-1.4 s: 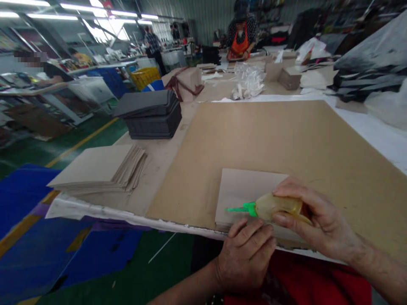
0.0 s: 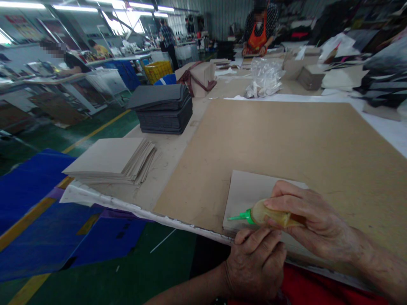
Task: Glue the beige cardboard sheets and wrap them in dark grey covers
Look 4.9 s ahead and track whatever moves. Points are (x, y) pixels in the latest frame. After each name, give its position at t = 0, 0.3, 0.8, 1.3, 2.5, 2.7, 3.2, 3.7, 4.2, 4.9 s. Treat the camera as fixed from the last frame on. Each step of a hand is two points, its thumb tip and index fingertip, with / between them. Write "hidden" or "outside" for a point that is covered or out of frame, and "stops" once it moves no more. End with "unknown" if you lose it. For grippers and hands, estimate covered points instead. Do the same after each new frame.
glue bottle with green nozzle: (270, 213) (270, 214) (270, 197) (267, 173) (347, 179) (357, 182) (376, 194) outside outside outside
left hand: (279, 263)/(284, 250) (281, 264)/(285, 251) (280, 263)/(284, 250) (280, 258)/(284, 249) (278, 255)/(285, 247) stops
right hand: (275, 219)/(267, 216) (276, 221)/(267, 214) (273, 200)/(267, 192) (265, 174)/(265, 171) (340, 176)/(339, 175) (350, 177)/(348, 176) (368, 190)/(364, 190) (405, 237)/(399, 233) outside/(406, 236) outside

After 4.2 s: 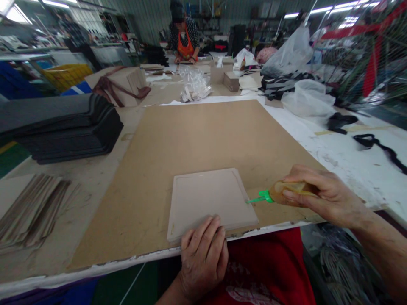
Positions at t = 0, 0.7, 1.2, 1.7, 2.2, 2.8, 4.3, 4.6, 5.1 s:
glue bottle with green nozzle: (287, 192) (287, 192) (305, 186) (297, 158) (250, 167) (256, 166) (307, 243) (301, 248) (303, 230)
beige cardboard sheet: (209, 200) (209, 200) (209, 200) (209, 200) (209, 200) (211, 200) (213, 205) (215, 212) (218, 203)
left hand: (224, 241)/(226, 231) (223, 242)/(226, 232) (223, 242)/(226, 231) (203, 245)/(213, 241) (165, 205)/(168, 200) (162, 214)/(168, 203) (160, 221)/(159, 214) (164, 229)/(159, 215) (197, 229)/(205, 219)
right hand: (282, 193)/(280, 188) (287, 193)/(283, 189) (303, 180)/(300, 170) (302, 156)/(296, 153) (248, 158)/(242, 163) (256, 157)/(246, 159) (300, 226)/(283, 237) (293, 227)/(272, 237) (298, 213)/(270, 204)

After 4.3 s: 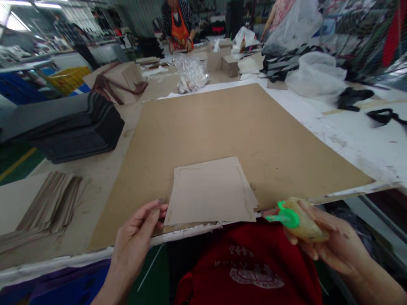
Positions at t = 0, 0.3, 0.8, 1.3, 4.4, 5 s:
glue bottle with green nozzle: (304, 222) (297, 227) (298, 208) (295, 191) (289, 159) (210, 182)
beige cardboard sheet: (209, 191) (210, 195) (210, 184) (198, 163) (157, 106) (157, 106)
left hand: (161, 207)/(162, 202) (165, 214)/(161, 203) (194, 212)/(201, 203) (176, 184)/(182, 180) (162, 150)/(165, 147) (204, 236)/(197, 213)
right hand: (297, 207)/(281, 217) (289, 207)/(269, 218) (292, 193)/(265, 186) (297, 175)/(270, 172) (291, 146)/(280, 154) (206, 179)/(204, 172)

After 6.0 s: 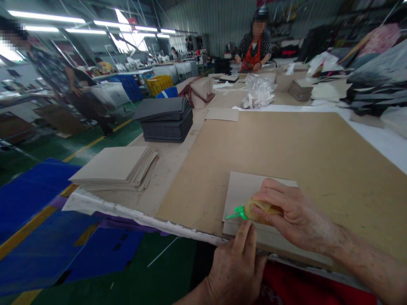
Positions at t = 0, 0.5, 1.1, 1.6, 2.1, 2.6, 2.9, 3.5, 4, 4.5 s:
glue bottle with green nozzle: (261, 210) (259, 205) (256, 181) (254, 167) (263, 166) (301, 169) (323, 173) (348, 187) (383, 221) (397, 240)
left hand: (264, 258)/(255, 229) (264, 257)/(254, 228) (262, 254)/(253, 227) (257, 253)/(252, 227) (256, 251)/(252, 226) (253, 248)/(252, 225) stops
right hand: (257, 206)/(254, 210) (254, 201)/(256, 209) (252, 176)/(254, 180) (250, 163)/(254, 166) (259, 162)/(263, 166) (295, 163)/(301, 169) (316, 166)/(319, 170) (340, 178)/(342, 184) (366, 210)/(368, 220) (384, 229)/(381, 239)

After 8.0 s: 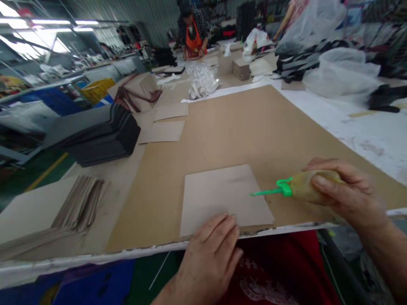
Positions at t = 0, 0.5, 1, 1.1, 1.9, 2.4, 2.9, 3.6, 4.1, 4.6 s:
glue bottle with green nozzle: (312, 186) (213, 213) (202, 216) (200, 217) (199, 198) hidden hidden (201, 166) (220, 159) (263, 151)
right hand: (311, 178)/(310, 173) (212, 212)/(209, 210) (194, 217)/(201, 217) (190, 219)/(199, 219) (190, 196)/(198, 198) unknown

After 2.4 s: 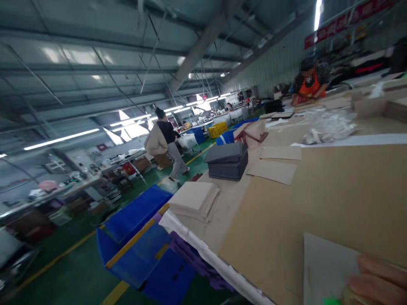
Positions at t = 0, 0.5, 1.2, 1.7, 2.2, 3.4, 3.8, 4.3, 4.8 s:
glue bottle with green nozzle: hidden hidden (351, 232) (403, 242) outside outside outside hidden hidden

